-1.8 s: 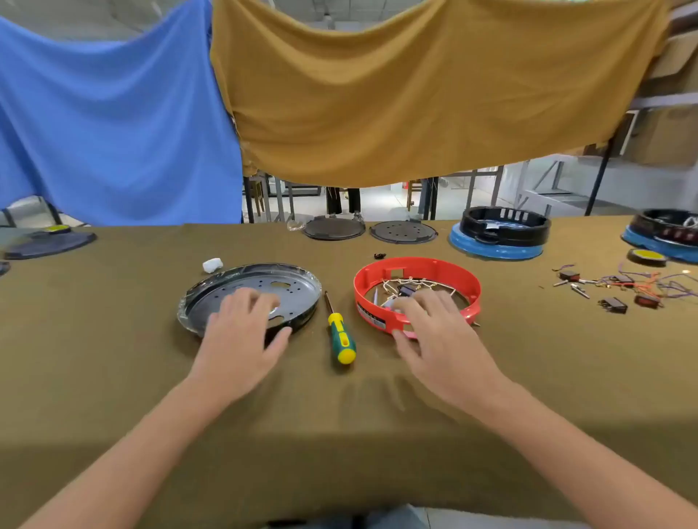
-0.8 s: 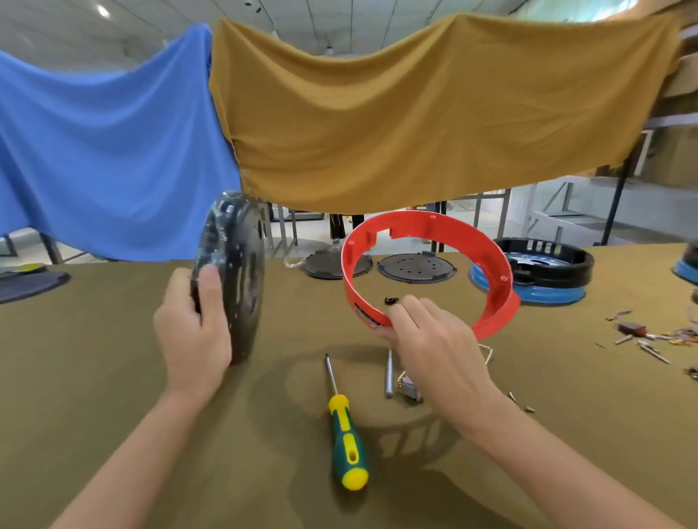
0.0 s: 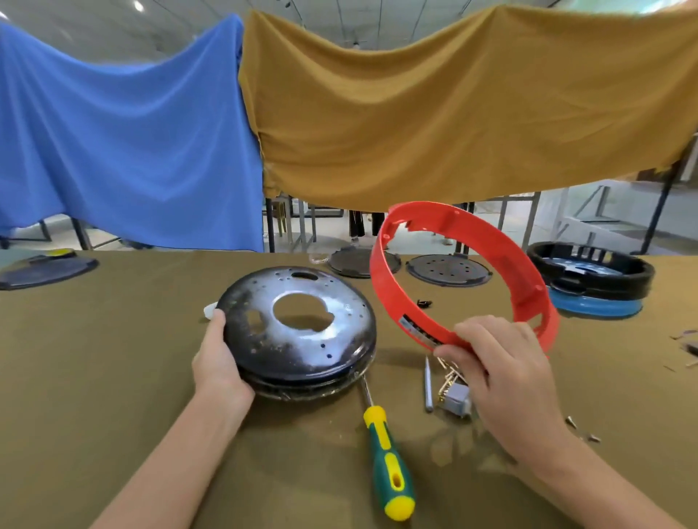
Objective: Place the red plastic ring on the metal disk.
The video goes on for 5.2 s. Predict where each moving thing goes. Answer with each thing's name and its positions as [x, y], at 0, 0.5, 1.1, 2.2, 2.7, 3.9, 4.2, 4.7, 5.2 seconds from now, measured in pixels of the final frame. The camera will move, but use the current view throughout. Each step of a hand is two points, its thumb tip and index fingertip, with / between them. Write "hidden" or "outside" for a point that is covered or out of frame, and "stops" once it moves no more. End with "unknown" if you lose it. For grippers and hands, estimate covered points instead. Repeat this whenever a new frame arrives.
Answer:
metal disk: [297, 332] [305, 345] [307, 348] [307, 348] [307, 348] [307, 348] [309, 347] [309, 298] [309, 275]
red plastic ring: [464, 280] [478, 260] [382, 293] [314, 305] [301, 314] [309, 332] [307, 334] [308, 304] [312, 282]
left hand: [231, 302]/[245, 307] [245, 340]/[227, 327] [297, 298]/[304, 327] [235, 297]/[242, 319] [217, 308]/[242, 312] [235, 319]/[242, 339] [236, 321]/[227, 331] [253, 309]/[241, 289] [249, 302]/[219, 263]
right hand: [442, 338]/[455, 338] [565, 292]/[544, 294] [472, 308]/[445, 316] [381, 306]/[386, 290] [366, 317]/[373, 296] [382, 316]/[366, 305] [379, 315]/[359, 309] [379, 314]/[373, 280] [401, 302]/[395, 267]

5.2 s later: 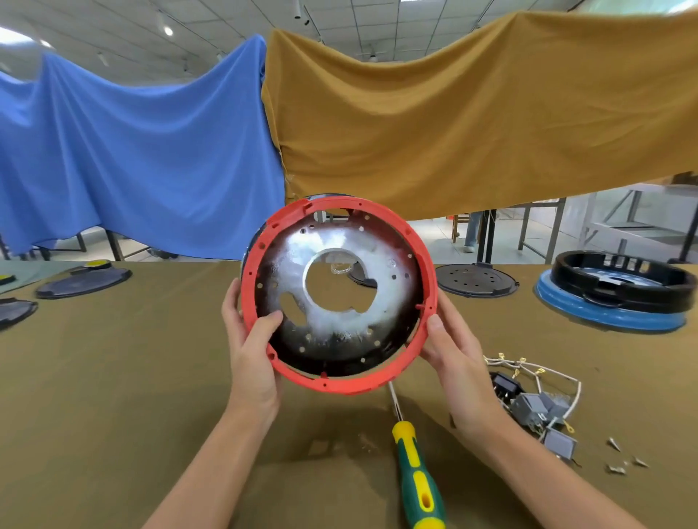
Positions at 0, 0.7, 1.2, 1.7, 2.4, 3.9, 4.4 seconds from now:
metal disk: [338, 288] [337, 282] [336, 281] [338, 281] [348, 288] [299, 280] [351, 312]
red plastic ring: [339, 294] [342, 295] [339, 296] [342, 299] [348, 290] [312, 293] [376, 354]
green and yellow screwdriver: [414, 468] [414, 468] [414, 468] [414, 468] [414, 468] [414, 468] [453, 394]
left hand: [278, 314]/[249, 276] [279, 310]/[252, 276] [267, 304]/[253, 283] [269, 305]/[256, 286] [277, 301]/[261, 296] [288, 313]/[260, 293] [355, 376]/[348, 343]
right hand: [429, 315]/[422, 280] [435, 329]/[429, 292] [431, 336]/[430, 300] [433, 339]/[433, 305] [453, 309]/[444, 298] [401, 342]/[417, 358] [438, 343]/[446, 341]

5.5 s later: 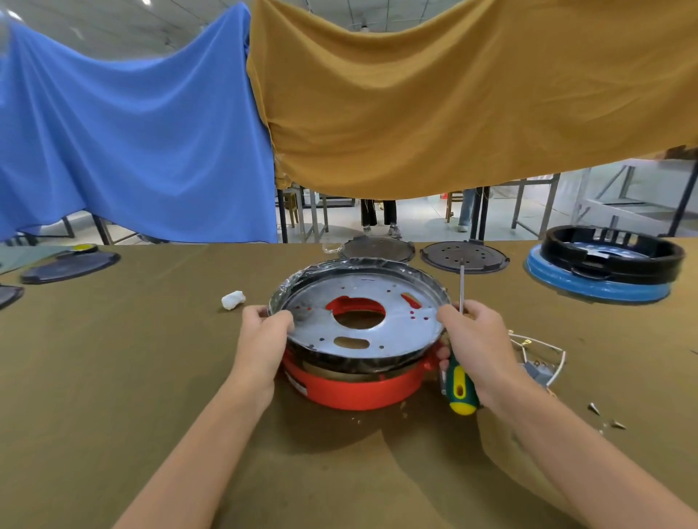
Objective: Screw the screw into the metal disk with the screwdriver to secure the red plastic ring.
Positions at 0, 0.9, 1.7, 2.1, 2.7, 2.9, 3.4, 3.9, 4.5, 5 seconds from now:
metal disk: [359, 314] [345, 314] [355, 266] [368, 298] [331, 310] [330, 317] [332, 320] [344, 321] [349, 299] [371, 228]
green and yellow screwdriver: [460, 365] [445, 374] [446, 350] [451, 359] [450, 358] [440, 362] [411, 394] [399, 395] stops
small silver screw: [605, 425] [605, 425] [605, 425] [605, 425] [605, 425] [605, 425] [605, 425] [605, 425] [478, 351] [380, 294]
left hand: [292, 328]/[285, 313] [271, 345]/[273, 312] [286, 311]/[275, 259] [361, 336]/[351, 289] [371, 359]/[348, 357] [368, 372]/[343, 368] [371, 379]/[351, 368] [357, 365]/[352, 359] [362, 355]/[354, 355] [332, 320]/[337, 333]
right hand: [438, 315]/[435, 317] [420, 325]/[419, 322] [423, 296]/[431, 261] [431, 297]/[429, 300] [427, 301]/[422, 304] [431, 334]/[426, 327] [429, 374]/[438, 326] [598, 401]/[589, 394] [517, 367]/[523, 366] [382, 298]/[381, 293]

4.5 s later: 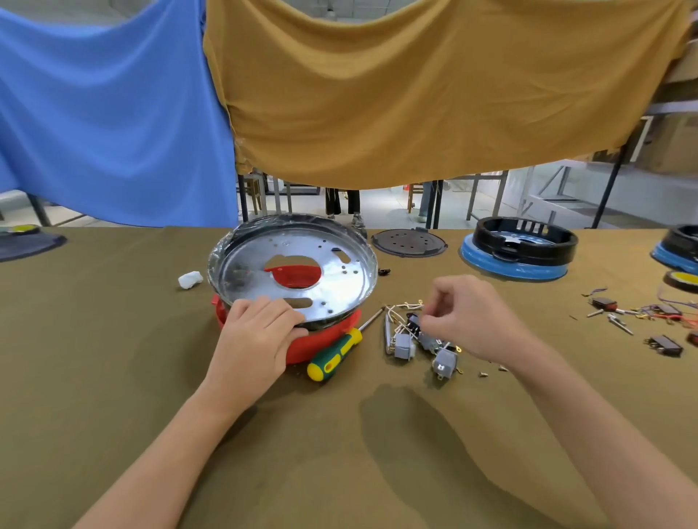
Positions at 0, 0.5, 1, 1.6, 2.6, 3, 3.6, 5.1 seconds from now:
metal disk: [292, 272] [313, 212] [310, 214] [310, 220] [295, 224] [290, 233] [320, 227] [293, 277]
red plastic ring: [288, 327] [288, 327] [288, 327] [288, 327] [288, 327] [288, 327] [286, 313] [285, 316]
small silver screw: [398, 314] [319, 268] [313, 296] [313, 303] [306, 296] hidden hidden hidden
left hand: [302, 318]/[297, 320] [279, 291]/[283, 302] [274, 291]/[281, 308] [275, 292]/[286, 310] [265, 296]/[281, 302] [278, 282]/[278, 296] [229, 288]/[188, 263] [221, 294]/[232, 271]
right hand: [425, 324]/[428, 323] [321, 271]/[320, 267] [322, 294]/[312, 297] [319, 299]/[313, 301] [334, 294]/[306, 298] [315, 311]/[304, 300] [340, 269]/[340, 273] [314, 314]/[312, 316]

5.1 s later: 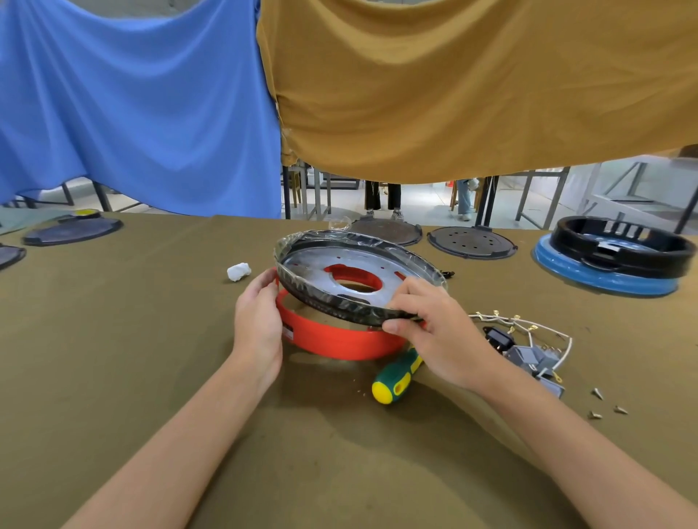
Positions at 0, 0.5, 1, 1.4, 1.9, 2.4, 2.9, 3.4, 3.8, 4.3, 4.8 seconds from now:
metal disk: [360, 278] [355, 280] [346, 282] [337, 287] [340, 289] [343, 284] [345, 280] [341, 265] stops
red plastic ring: [344, 321] [340, 327] [339, 334] [335, 338] [336, 339] [337, 337] [338, 328] [339, 278] stops
left hand: [274, 290]/[286, 266] [272, 274]/[298, 271] [277, 293]/[283, 293] [265, 309]/[267, 278] [257, 307]/[254, 263] [281, 313]/[274, 295] [297, 315]/[303, 287] [286, 312]/[281, 265] [289, 305]/[278, 259] stops
right hand: [382, 323]/[383, 327] [380, 331]/[381, 338] [373, 339]/[362, 338] [369, 339]/[360, 339] [368, 345]/[369, 348] [366, 345]/[362, 345] [374, 348]/[356, 341] [364, 350]/[350, 342] [364, 353]/[349, 341] [366, 354]/[349, 336] [362, 358]/[351, 337]

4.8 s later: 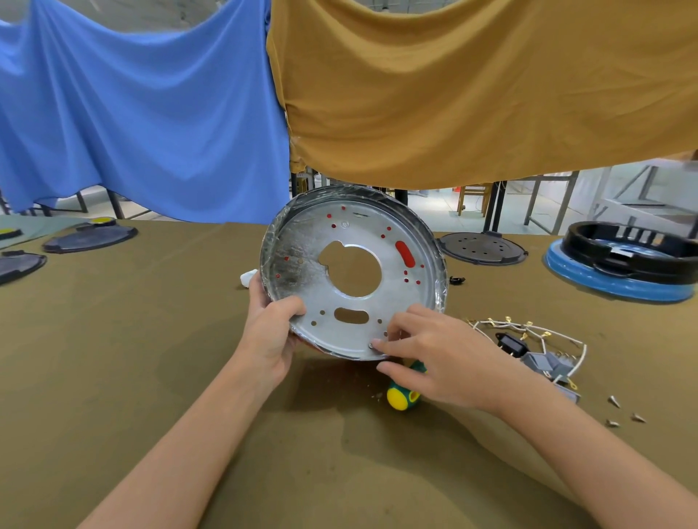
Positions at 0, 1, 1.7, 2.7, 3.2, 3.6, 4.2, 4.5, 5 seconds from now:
metal disk: [353, 272] [350, 271] [318, 257] [305, 252] [312, 251] [315, 252] [315, 253] [315, 252] [325, 255]
red plastic ring: [351, 282] [347, 281] [316, 261] [292, 252] [296, 252] [299, 253] [299, 253] [299, 253] [308, 252]
green and yellow screwdriver: [407, 388] [407, 388] [423, 373] [435, 328] [435, 341] [432, 342] [430, 344] [431, 344] [426, 349]
small silver screw: [371, 346] hidden [343, 328] [330, 322] [331, 323] [332, 325] stops
left hand: [301, 312]/[291, 265] [300, 311]/[286, 266] [276, 299]/[244, 254] [269, 295]/[229, 247] [272, 292]/[235, 239] [275, 293]/[238, 238] [273, 295]/[238, 241] [275, 295]/[240, 240] [282, 296]/[249, 232]
right hand: [377, 364]/[365, 343] [372, 367]/[360, 343] [368, 386]/[409, 369] [440, 326]/[439, 323] [443, 337]/[442, 338] [440, 338]/[437, 339] [436, 340]/[434, 340] [440, 336]/[435, 339] [431, 364]/[427, 346]

